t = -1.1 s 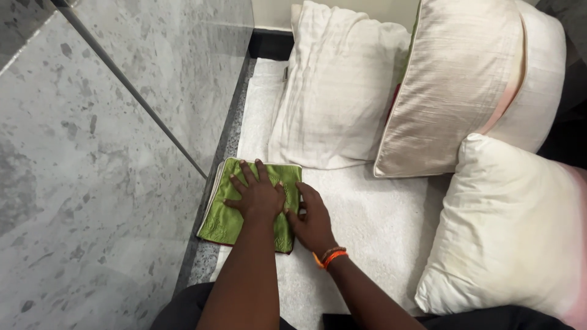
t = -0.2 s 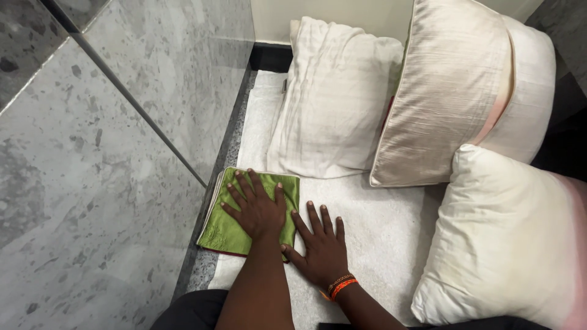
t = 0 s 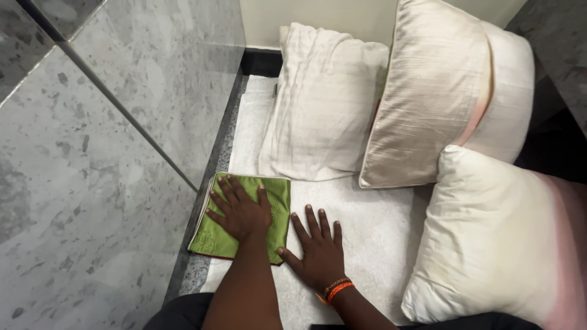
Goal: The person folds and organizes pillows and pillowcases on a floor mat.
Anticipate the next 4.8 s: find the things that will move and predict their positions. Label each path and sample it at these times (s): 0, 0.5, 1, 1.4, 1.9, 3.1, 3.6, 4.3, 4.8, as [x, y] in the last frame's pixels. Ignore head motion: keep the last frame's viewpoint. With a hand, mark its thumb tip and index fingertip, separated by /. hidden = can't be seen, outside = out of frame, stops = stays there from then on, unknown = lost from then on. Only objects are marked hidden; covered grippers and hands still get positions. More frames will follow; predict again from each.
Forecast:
left hand: [261, 187]/[229, 175] [271, 188]/[234, 177] [258, 183]/[224, 178] [297, 197]/[276, 175] [301, 200]/[282, 175] [286, 202]/[255, 191] [266, 197]/[227, 195] [308, 200]/[270, 187] [352, 210]/[310, 191]
right hand: [279, 251]/[296, 214] [294, 257]/[311, 220] [298, 256]/[315, 220] [298, 258]/[315, 222] [298, 256]/[315, 221] [297, 257]/[313, 221] [297, 255]/[315, 220] [320, 258]/[340, 217] [403, 224]/[434, 198]

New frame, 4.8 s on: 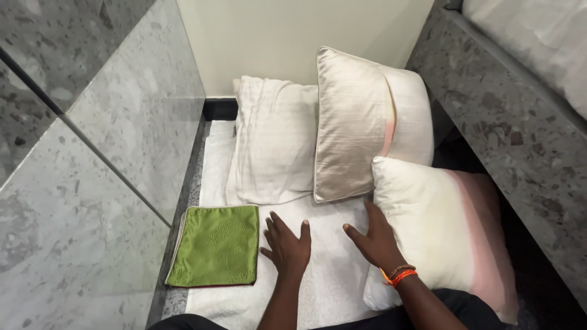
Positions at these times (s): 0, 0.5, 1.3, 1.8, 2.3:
cream satin cushion with envelope flap: [371, 125] [371, 125] [372, 111] [307, 112] [293, 168]
left hand: [307, 222]/[269, 212] [305, 228]/[272, 217] [291, 210]/[265, 205] [259, 180]/[262, 180] [173, 164]/[221, 159]
right hand: [347, 226]/[369, 200] [352, 211]/[381, 187] [375, 143]/[361, 140] [355, 134]/[341, 125] [354, 182]/[345, 167]

